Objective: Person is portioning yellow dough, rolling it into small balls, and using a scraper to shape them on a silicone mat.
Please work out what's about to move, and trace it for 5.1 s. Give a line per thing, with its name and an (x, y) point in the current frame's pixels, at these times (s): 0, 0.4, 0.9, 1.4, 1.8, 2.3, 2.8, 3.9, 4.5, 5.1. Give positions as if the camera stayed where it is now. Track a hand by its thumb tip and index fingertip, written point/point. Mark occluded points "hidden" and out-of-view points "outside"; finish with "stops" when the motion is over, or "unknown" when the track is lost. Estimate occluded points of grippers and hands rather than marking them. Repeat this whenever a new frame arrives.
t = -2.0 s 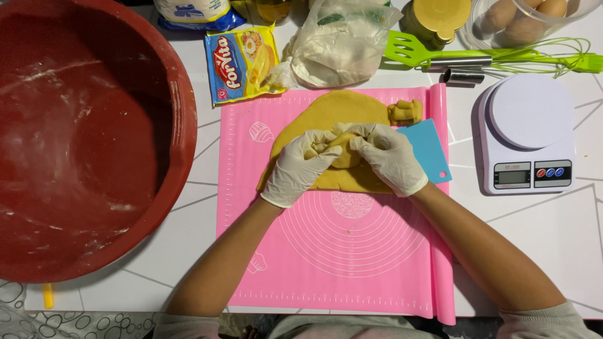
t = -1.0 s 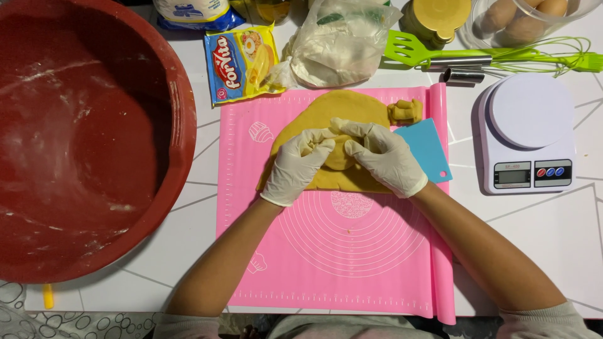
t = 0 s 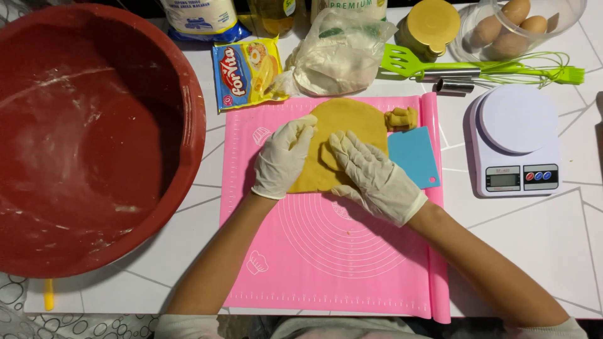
round gold cake board: hidden hidden (433, 23) (348, 75) (286, 111) (298, 116) stops
left hand: (310, 128)/(312, 120) (291, 120)/(310, 113) (283, 118)/(310, 114) (269, 105)/(317, 112) (252, 96)/(283, 84) (273, 104)/(297, 97) (277, 104)/(304, 97) (266, 101)/(296, 96) stops
right hand: (330, 193)/(330, 145) (365, 133)/(358, 116) (433, 55)/(436, 37) (391, 97)/(379, 76) (328, 88)/(318, 80) (335, 42)/(347, 46) (341, 46)/(342, 52) (345, 36)/(348, 48) (352, 38)/(356, 40) (326, 72)/(315, 53)

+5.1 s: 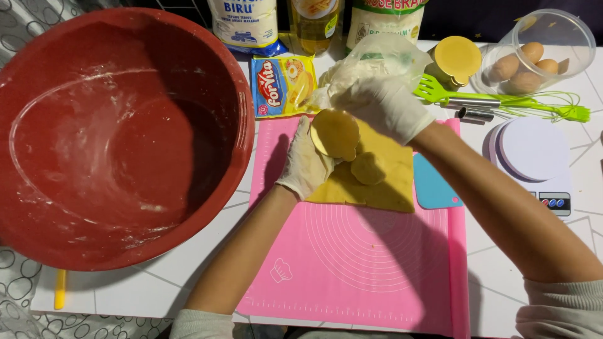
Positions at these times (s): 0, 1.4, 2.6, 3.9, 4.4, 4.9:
small round yellow dough piece: (368, 168) (368, 168) (377, 164) (346, 144) (335, 145) (334, 149)
round gold cake board: (334, 135) (338, 136) (336, 137) (341, 150) (333, 151) (334, 155)
left hand: (303, 114)/(330, 111) (311, 120)/(332, 118) (309, 121)/(327, 119) (335, 129)/(343, 128) stops
right hand: (362, 94)/(351, 76) (349, 149)/(355, 110) (367, 183)/(375, 148) (344, 131)/(347, 124) (346, 155)/(341, 147) (337, 150)/(338, 135)

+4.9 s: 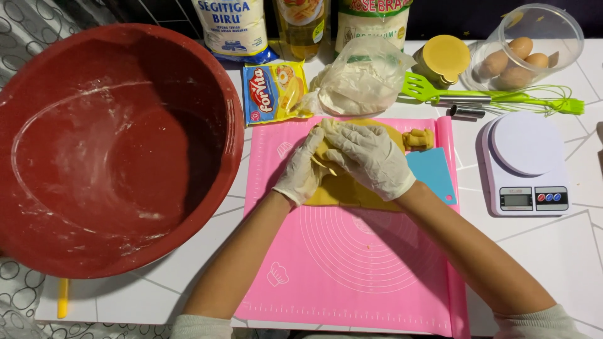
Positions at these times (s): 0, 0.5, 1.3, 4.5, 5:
left hand: (322, 130)/(330, 127) (314, 126)/(326, 123) (328, 132)/(336, 135) (343, 204)/(339, 162) (318, 185)/(318, 165)
right hand: (324, 151)/(324, 136) (323, 163)/(322, 141) (346, 138)/(346, 131) outside (441, 194)/(471, 171)

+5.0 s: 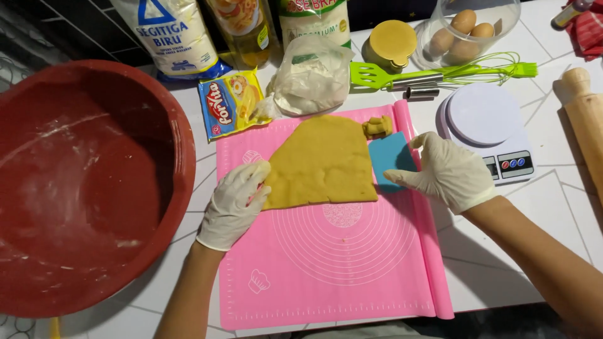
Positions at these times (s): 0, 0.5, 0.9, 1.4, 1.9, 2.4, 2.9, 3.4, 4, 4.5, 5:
blue plastic dough scraper: (391, 161) (394, 156) (389, 162) (337, 178) (330, 180) (333, 181) (356, 177) (341, 178) (279, 185) (269, 186) (303, 179)
left hand: (271, 188)/(268, 168) (274, 184)/(268, 164) (280, 190)/(275, 160) (287, 194)/(276, 157) (288, 194)/(277, 157) (289, 194)/(277, 156) (287, 195)/(276, 158) (276, 186)/(275, 159) (244, 171)/(256, 152) (224, 162)/(253, 149) (224, 164)/(255, 152)
right hand: (392, 177)/(420, 149) (383, 172)/(410, 120) (400, 163)/(390, 157) (347, 178)/(350, 176) (342, 179)/(342, 176) (348, 174)/(344, 174) (378, 180)/(380, 182) (354, 179)/(362, 180) (296, 179)/(300, 184) (281, 189)/(289, 186) (313, 181)/(320, 177)

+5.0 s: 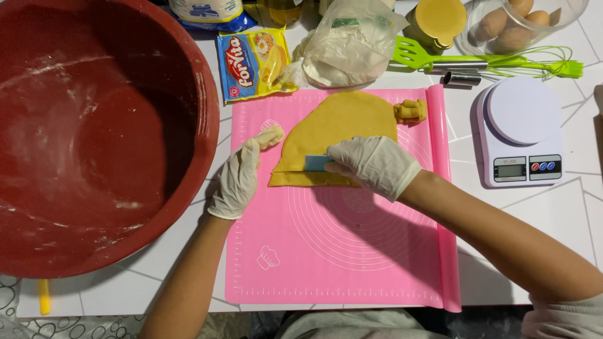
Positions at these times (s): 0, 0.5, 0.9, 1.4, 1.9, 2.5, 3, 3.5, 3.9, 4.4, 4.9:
blue plastic dough scraper: (322, 163) (281, 166) (370, 163) (380, 161) (325, 162) (308, 164) (391, 167) (302, 167) (316, 164) (412, 150) (429, 153)
left hand: (249, 138)/(279, 129) (245, 146)/(266, 128) (269, 151)/(272, 146) (272, 164)/(258, 179) (271, 163)/(257, 181) (265, 161)/(252, 173) (274, 163)/(250, 182) (271, 164)/(251, 180) (274, 163)/(251, 179) (282, 169)/(254, 185) (286, 172)/(265, 185)
right hand: (334, 167)/(342, 164) (301, 171)/(304, 166) (382, 169)/(382, 163) (386, 161)/(389, 159) (333, 166)/(339, 162) (325, 173)/(325, 162) (400, 174)/(423, 172) (315, 172)/(320, 165) (326, 170)/(335, 163) (422, 155)/(421, 153) (439, 148)/(452, 119)

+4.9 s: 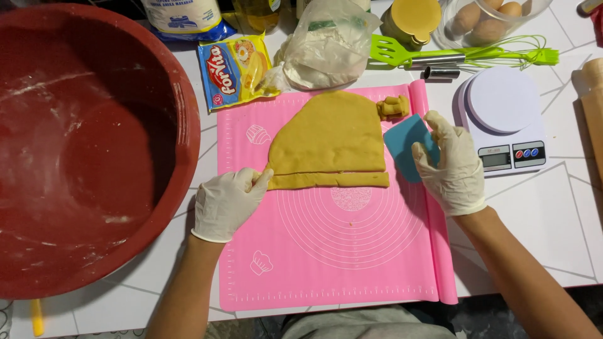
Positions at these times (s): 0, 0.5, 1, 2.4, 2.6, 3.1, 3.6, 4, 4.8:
yellow dough strip: (326, 180) (326, 178) (319, 177) (316, 176) (319, 175) (320, 177) (313, 177) (313, 176) (299, 174)
left hand: (271, 175)/(252, 189) (274, 191)/(258, 184) (275, 185)/(269, 171) (280, 179)/(273, 176) (284, 177)/(279, 176) (285, 180)/(271, 184) (288, 180)/(277, 176) (288, 181)/(277, 174) (286, 176)/(281, 173)
right hand: (421, 142)/(431, 113) (383, 191)/(390, 179) (359, 183)/(361, 174) (361, 180)/(356, 174) (367, 182)/(363, 173) (363, 193)/(364, 178) (338, 187)/(341, 170) (340, 171)/(347, 167) (325, 171)/(319, 174)

